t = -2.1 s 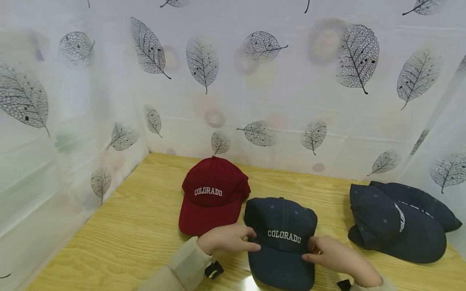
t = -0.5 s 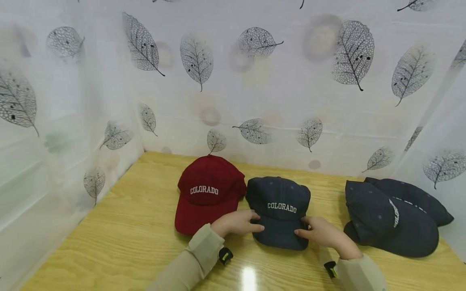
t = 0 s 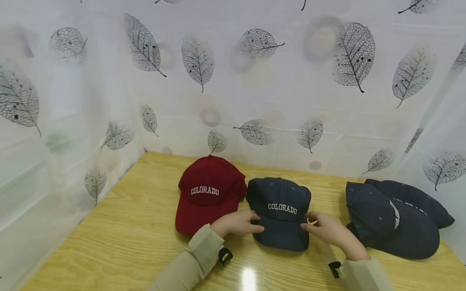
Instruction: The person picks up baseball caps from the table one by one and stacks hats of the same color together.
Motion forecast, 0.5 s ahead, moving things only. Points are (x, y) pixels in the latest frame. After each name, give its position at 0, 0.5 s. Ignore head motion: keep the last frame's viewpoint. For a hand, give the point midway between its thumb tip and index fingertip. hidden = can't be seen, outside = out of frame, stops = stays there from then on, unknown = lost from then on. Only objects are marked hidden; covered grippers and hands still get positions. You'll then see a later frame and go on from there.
right hand: (302, 223) (322, 210)

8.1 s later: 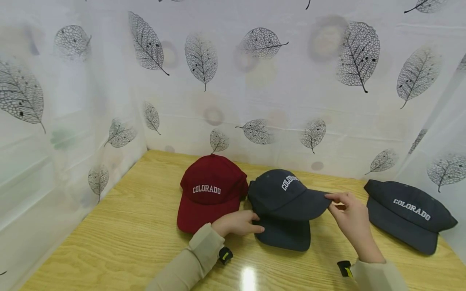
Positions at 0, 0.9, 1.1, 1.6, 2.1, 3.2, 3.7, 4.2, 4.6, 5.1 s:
navy Colorado baseball cap: (287, 195) (303, 174) (308, 176) (294, 181) (286, 189) (288, 205) (285, 211) stops
right hand: (327, 200) (360, 193) (376, 195) (340, 201) (307, 207) (285, 233) (282, 242) (296, 228) (306, 223) (305, 229)

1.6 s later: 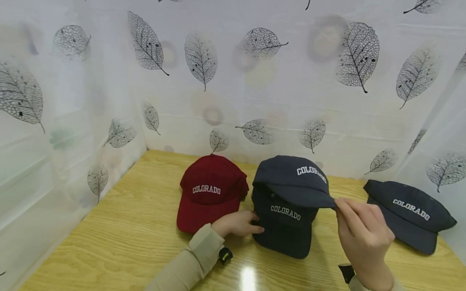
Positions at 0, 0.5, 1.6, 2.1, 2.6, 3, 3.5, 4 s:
navy Colorado baseball cap: (293, 181) (286, 189) (288, 205) (285, 211) stops
right hand: (340, 201) (307, 207) (284, 233) (282, 242) (296, 228) (306, 223) (305, 229) (304, 230)

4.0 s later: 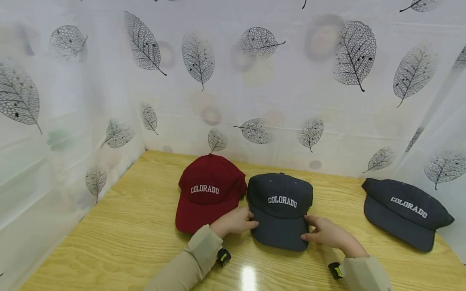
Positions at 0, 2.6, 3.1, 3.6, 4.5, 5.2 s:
navy Colorado baseball cap: (405, 213) hidden hidden hidden (349, 201) (342, 192)

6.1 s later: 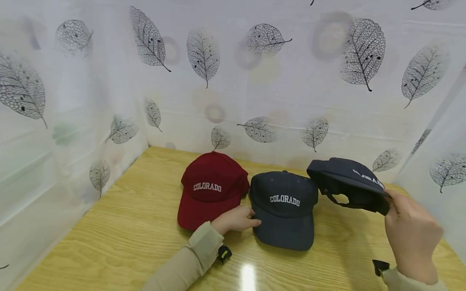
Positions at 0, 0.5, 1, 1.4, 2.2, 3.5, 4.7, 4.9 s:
navy Colorado baseball cap: (349, 183) (334, 176) (299, 179) (288, 186) (286, 191) (282, 201) (286, 214) (287, 215)
left hand: (255, 226) (256, 226) (255, 226) (257, 225) (257, 224) (257, 215) (264, 210) (277, 208)
right hand: (394, 193) (381, 191) (338, 195) (309, 204) (294, 214) (300, 217) (307, 220) (301, 213)

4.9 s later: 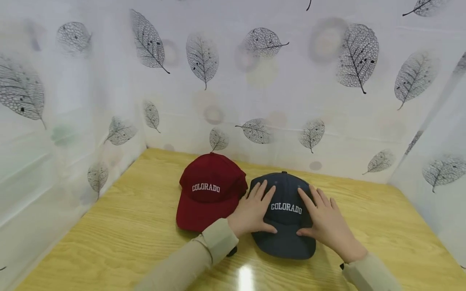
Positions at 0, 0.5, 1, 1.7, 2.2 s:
navy Colorado baseball cap: (285, 214) (283, 211) (282, 211) (282, 209) (286, 205)
left hand: (275, 208) (278, 204) (276, 205) (263, 218) (263, 211)
right hand: (298, 212) (291, 206) (288, 207) (303, 215) (306, 215)

